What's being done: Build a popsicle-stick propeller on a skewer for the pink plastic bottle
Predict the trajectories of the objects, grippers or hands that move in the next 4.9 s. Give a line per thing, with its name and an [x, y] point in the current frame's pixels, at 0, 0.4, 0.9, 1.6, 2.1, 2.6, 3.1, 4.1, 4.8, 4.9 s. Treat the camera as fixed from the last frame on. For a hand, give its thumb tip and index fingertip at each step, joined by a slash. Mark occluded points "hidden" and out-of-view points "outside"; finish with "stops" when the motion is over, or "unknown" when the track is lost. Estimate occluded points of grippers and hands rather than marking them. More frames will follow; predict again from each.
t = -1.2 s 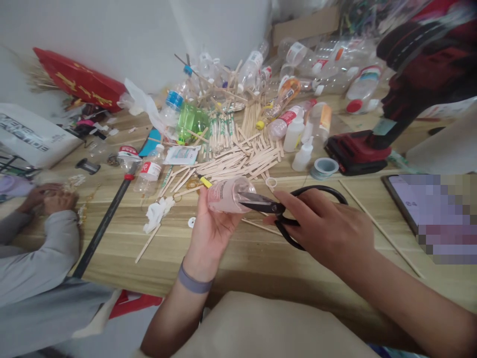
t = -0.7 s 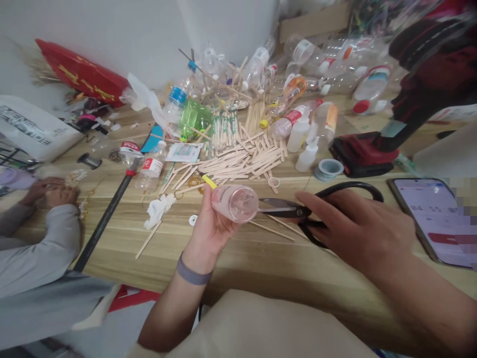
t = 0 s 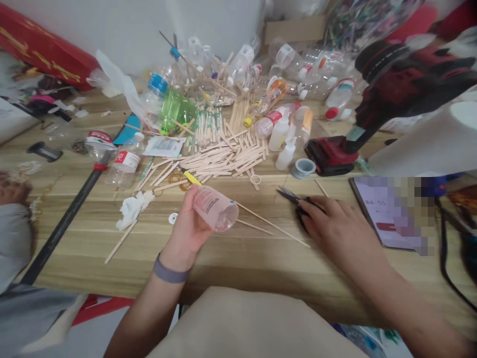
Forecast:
pink plastic bottle: [215, 208] [206, 201] [206, 199] [235, 211] [199, 197] [232, 185] stops
white bottle cap with a hole: [173, 218] [173, 218] [173, 218] [173, 218] [173, 218] [173, 218] [174, 217] [216, 211] [223, 216] [232, 217]
wooden skewer: [273, 225] [267, 211] [252, 227] [246, 226] [243, 225] [275, 197] [268, 219] [227, 227] [251, 242] [251, 242]
left hand: [197, 185]/[206, 192] [186, 185]/[196, 187] [185, 183]/[195, 185] [231, 197]/[223, 190] [182, 184]/[183, 178] [250, 197]/[232, 173] [180, 220]/[178, 216] [216, 213]/[217, 204] [220, 208]/[225, 219] [234, 209]/[236, 221]
right hand: [303, 218]/[298, 207] [299, 232]/[300, 235] [297, 245]/[292, 246] [255, 231]/[252, 231] [272, 236]/[269, 243] [305, 225]/[301, 225] [300, 247]/[297, 242] [270, 252]/[263, 249] [310, 219]/[305, 206] [314, 214]/[308, 202]

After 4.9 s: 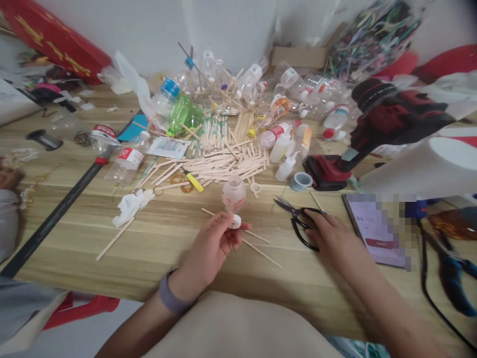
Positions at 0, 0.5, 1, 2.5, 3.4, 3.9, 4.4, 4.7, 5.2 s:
black scissors: [301, 218] [294, 246] [286, 245] [299, 267] [291, 260] [288, 261] [299, 261] [293, 220] [296, 213]
white bottle cap with a hole: [235, 221] [245, 220] [245, 226] [253, 239] [252, 239] [251, 241] [221, 242] [246, 234] [247, 227]
left hand: [237, 214]/[237, 225] [242, 216]/[246, 218] [251, 222]/[253, 225] [255, 248]/[254, 234] [255, 244]/[252, 235] [257, 248]/[254, 240] [231, 229]/[233, 229] [254, 234]/[253, 232] [248, 232]/[259, 229]
right hand: [309, 226]/[304, 213] [285, 255]/[284, 227] [285, 248]/[279, 226] [279, 270]/[271, 255] [281, 261]/[271, 241] [280, 265]/[270, 243] [292, 261]/[280, 241] [295, 225]/[293, 208] [254, 237]/[249, 229]

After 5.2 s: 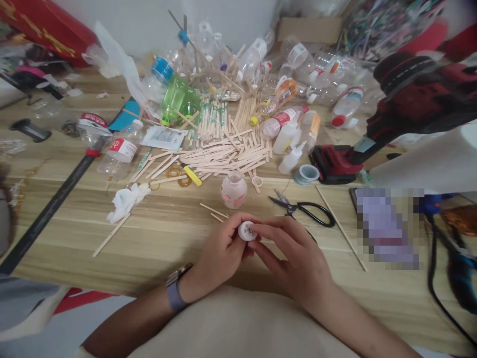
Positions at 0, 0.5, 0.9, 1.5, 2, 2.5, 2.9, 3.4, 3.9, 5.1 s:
black scissors: [301, 210] [301, 210] [298, 215] [307, 256] [296, 269] [301, 280] [306, 287] [299, 283] [300, 283] [301, 270]
white bottle cap with a hole: [247, 231] [256, 243] [254, 243] [247, 227] [243, 228] [242, 229] [245, 235] [244, 236] [244, 237] [250, 238]
left hand: [249, 231]/[260, 228] [256, 252]/[263, 219] [267, 258]/[266, 232] [251, 237]/[246, 219] [246, 242]/[242, 232] [236, 242]/[253, 245] [241, 247]/[260, 247] [242, 244]/[249, 241] [249, 248]/[240, 235] [254, 250]/[248, 229]
right hand: [255, 238]/[250, 229] [263, 251]/[259, 255] [297, 222]/[298, 204] [299, 262]/[292, 234] [280, 279]/[283, 249] [278, 287]/[281, 273] [280, 288]/[281, 271] [273, 283]/[282, 266] [286, 287]/[286, 259] [278, 275]/[288, 249]

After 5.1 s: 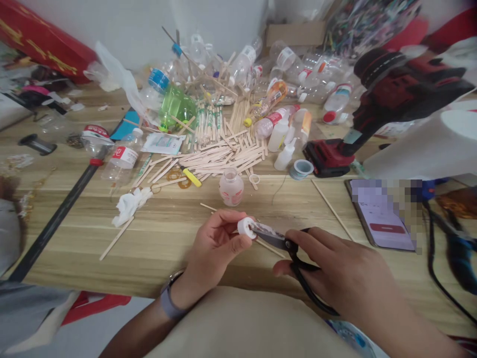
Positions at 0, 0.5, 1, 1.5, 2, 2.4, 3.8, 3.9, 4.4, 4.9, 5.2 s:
pink plastic bottle: [231, 187] [231, 187] [231, 187] [231, 187] [231, 187] [231, 187] [198, 183] [200, 188] [197, 192] [189, 188] [189, 188]
black scissors: [295, 254] [296, 251] [308, 242] [307, 208] [317, 206] stops
white bottle cap with a hole: [247, 228] [249, 232] [252, 232] [246, 227] [210, 234] [201, 231] hidden hidden hidden hidden hidden
wooden skewer: [267, 246] [267, 246] [267, 246] [267, 246] [236, 226] [232, 229] [255, 176] [262, 174] [246, 197] [239, 199] [245, 203]
wooden skewer: [209, 207] [209, 207] [209, 207] [209, 207] [228, 215] [230, 225] [261, 179] [262, 175] [275, 193] stops
left hand: [251, 239]/[245, 220] [251, 235]/[251, 224] [252, 234]/[256, 221] [244, 227]/[251, 227] [209, 229]/[214, 231] [198, 226]/[205, 224] [201, 190]/[189, 177] [205, 195]/[193, 181] [203, 204]/[191, 180] [217, 250]/[214, 257] [225, 234]/[227, 237]
right hand: [276, 262]/[286, 240] [283, 258]/[293, 240] [288, 247]/[294, 231] [310, 213]/[307, 201] [259, 233]/[256, 228] [271, 229]/[262, 234] [277, 194]/[277, 200] [277, 193]/[277, 199] [266, 216]/[262, 220] [258, 216]/[258, 217] [287, 209]/[287, 209]

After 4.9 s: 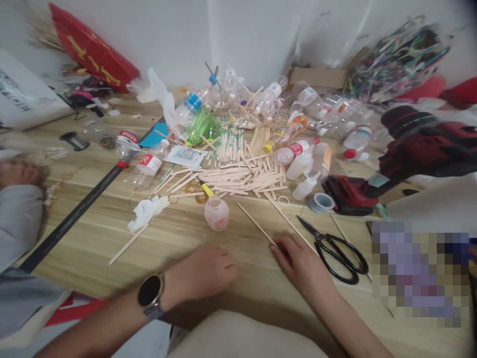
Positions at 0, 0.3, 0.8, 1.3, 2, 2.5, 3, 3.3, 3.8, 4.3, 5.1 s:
black scissors: [332, 249] [332, 249] [332, 249] [332, 249] [332, 249] [332, 249] [332, 249] [332, 249] [321, 244] [341, 249] [298, 280]
wooden skewer: [259, 227] [265, 232] [265, 232] [265, 232] [265, 232] [240, 215] [240, 222] stops
wooden skewer: [293, 226] [291, 223] [278, 212] [284, 236] [279, 220] [295, 220] stops
flat popsicle stick: hidden hidden hidden hidden hidden hidden [267, 232] [287, 230] [284, 268] [284, 268] hidden
left hand: [227, 276]/[223, 283] [237, 259]/[238, 263] [223, 247]/[229, 251] [283, 225]/[282, 231] [271, 257]/[289, 243] [256, 250]/[251, 252] [248, 265]/[251, 264] [241, 250]/[242, 253] [258, 274]/[258, 276] [275, 280]/[265, 281] [286, 291]/[287, 298]
right hand: [273, 246]/[272, 246] [305, 244]/[304, 243] [292, 225]/[291, 231] [299, 260]/[303, 277] [285, 229]/[285, 234] [260, 191]/[260, 182] [277, 235]/[278, 241] [296, 237]/[297, 244] [314, 241]/[308, 242] [349, 253]/[340, 240] [308, 266]/[294, 247]

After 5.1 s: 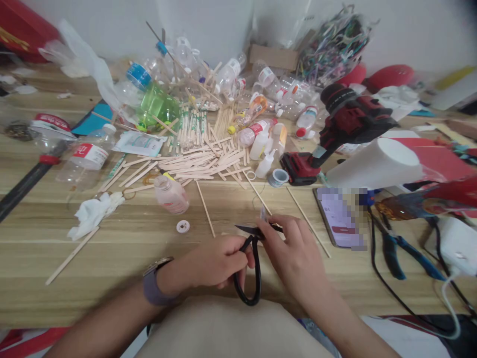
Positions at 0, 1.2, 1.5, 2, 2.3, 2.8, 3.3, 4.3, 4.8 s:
black scissors: [255, 247] [255, 219] [249, 221] [249, 221] [245, 222] [244, 222] [244, 224] [235, 230] [236, 226]
flat popsicle stick: hidden [250, 229] [248, 231] [248, 230] [248, 230] [251, 229] [249, 228] [239, 228] [239, 228]
left hand: [248, 258]/[250, 264] [229, 234]/[231, 232] [233, 248]/[239, 240] [233, 249]/[236, 243] [231, 252]/[235, 246] [239, 252]/[240, 247] [235, 251]/[238, 248] [212, 259]/[202, 268] [211, 259]/[205, 269]
right hand: [267, 233]/[256, 219] [261, 225]/[261, 221] [260, 226]/[262, 224] [268, 225]/[264, 226] [259, 222]/[260, 226] [257, 222]/[261, 223] [264, 222]/[261, 227] [257, 236]/[262, 236] [254, 239]/[254, 230]

